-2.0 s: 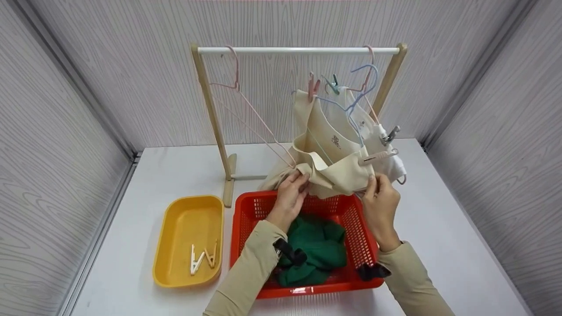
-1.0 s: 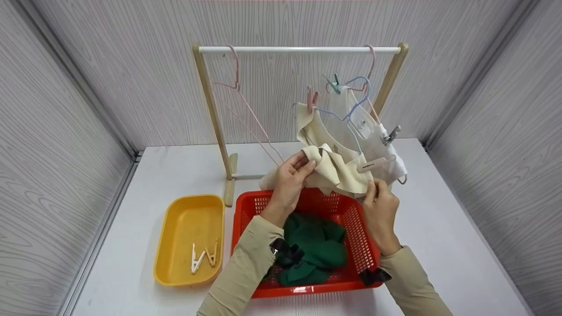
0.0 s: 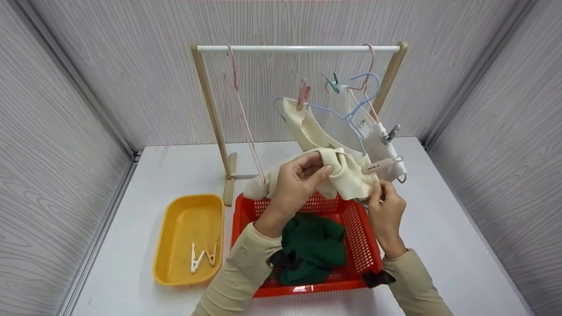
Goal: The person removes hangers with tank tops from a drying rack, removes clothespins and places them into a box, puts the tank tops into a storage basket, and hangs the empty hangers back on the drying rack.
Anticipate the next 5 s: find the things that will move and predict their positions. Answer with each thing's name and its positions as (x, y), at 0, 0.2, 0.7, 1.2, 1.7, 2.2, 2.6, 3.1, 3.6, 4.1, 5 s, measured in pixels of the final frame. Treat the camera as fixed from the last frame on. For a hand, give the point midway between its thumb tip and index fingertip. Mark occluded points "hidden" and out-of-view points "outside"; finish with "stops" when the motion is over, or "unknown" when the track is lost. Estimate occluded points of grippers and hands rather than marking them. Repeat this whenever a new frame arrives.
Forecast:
beige tank top: (334, 167) (333, 174) (314, 186) (311, 191) (312, 193) (313, 194) (315, 199) (310, 215) (310, 219) (308, 222) (305, 228)
blue wire hanger: (344, 122) (343, 126) (345, 131) (343, 131) (343, 132) (340, 134) (340, 138) (331, 150) (330, 155) (330, 159) (323, 175)
pink clothespin: (303, 97) (308, 106) (311, 111) (309, 111) (307, 112) (305, 114) (303, 119) (293, 135) (289, 139) (285, 145) (270, 162)
pale beige clothespin: (378, 166) (375, 169) (377, 169) (376, 169) (376, 171) (375, 171) (374, 173) (371, 181) (374, 184) (378, 186) (377, 195)
left hand: (327, 159) (320, 168) (305, 196) (272, 186) (267, 190) (277, 200) (297, 209) (281, 226) (266, 240) (269, 221) (268, 206)
right hand: (371, 178) (368, 181) (370, 184) (369, 183) (368, 185) (366, 187) (368, 188) (368, 195) (371, 197) (376, 199) (376, 206)

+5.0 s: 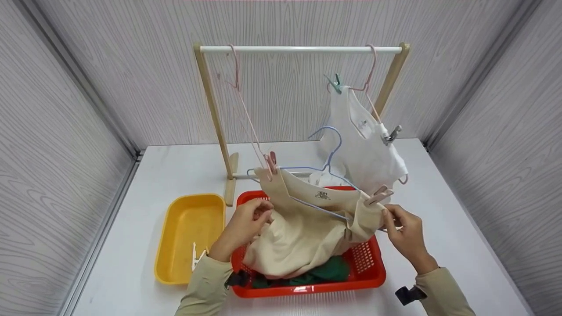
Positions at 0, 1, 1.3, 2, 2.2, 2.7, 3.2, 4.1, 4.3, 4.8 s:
beige tank top: (306, 228) (303, 234) (302, 235) (297, 236) stops
blue wire hanger: (324, 176) (318, 185) (317, 187) (311, 191) stops
pink clothespin: (271, 162) (262, 173) (259, 177) (251, 187) (247, 187) (244, 189) stops
pale beige clothespin: (378, 196) (376, 201) (375, 202) (370, 203) stops
left hand: (269, 206) (259, 190) (247, 192) (225, 187) (223, 185) (240, 182) (243, 182) (241, 182) (241, 182) (237, 180)

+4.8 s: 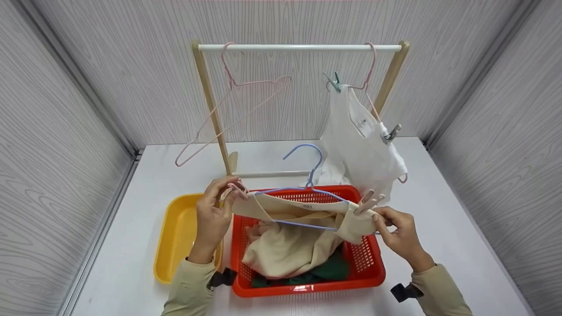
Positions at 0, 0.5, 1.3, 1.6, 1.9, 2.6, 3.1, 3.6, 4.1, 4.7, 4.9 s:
pink clothespin: (239, 190) (238, 191) (233, 192) (229, 193) (225, 196) (213, 204) (208, 215) (208, 223) (208, 228) (212, 235) (211, 236)
left hand: (235, 180) (235, 181) (231, 184) (227, 187) (223, 189) (212, 198) (206, 209) (205, 219) stops

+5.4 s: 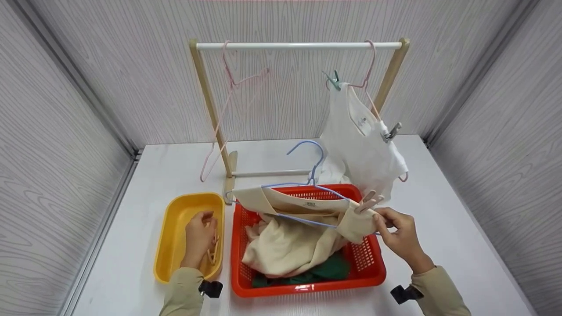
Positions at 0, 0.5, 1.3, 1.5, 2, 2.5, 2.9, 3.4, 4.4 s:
beige tank top: (297, 235) (297, 235) (298, 234) (298, 234) (307, 237) (280, 227) stops
pale beige clothespin: (369, 201) (368, 201) (368, 200) (368, 201) (367, 201) (365, 201) (365, 200) (368, 202) (359, 210)
left hand: (212, 211) (218, 203) (251, 202) (267, 205) (302, 210) (336, 208) (360, 199) (369, 193) (362, 206)

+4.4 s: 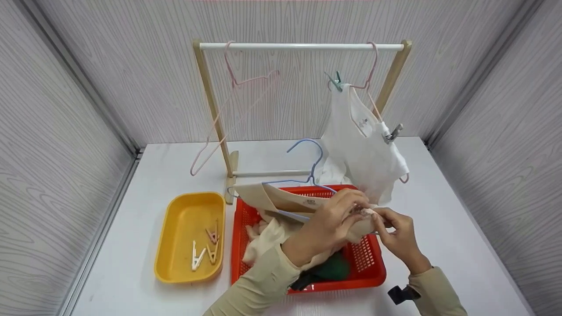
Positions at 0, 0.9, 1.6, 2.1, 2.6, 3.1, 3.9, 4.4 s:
beige tank top: (283, 228) (300, 235) stops
pale beige clothespin: (360, 210) (278, 217) (203, 220) (199, 227) hidden hidden (197, 239) (197, 239)
left hand: (363, 207) (276, 212) (206, 215) (196, 222) (204, 210) (230, 188) (250, 191) (260, 191)

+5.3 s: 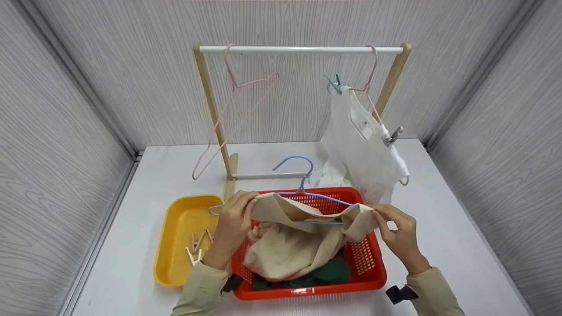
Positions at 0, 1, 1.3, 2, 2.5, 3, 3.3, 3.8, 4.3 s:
right hand: (368, 207) (388, 207) (379, 212) (328, 248) (317, 265) (332, 241) (347, 223) (366, 207) (364, 212)

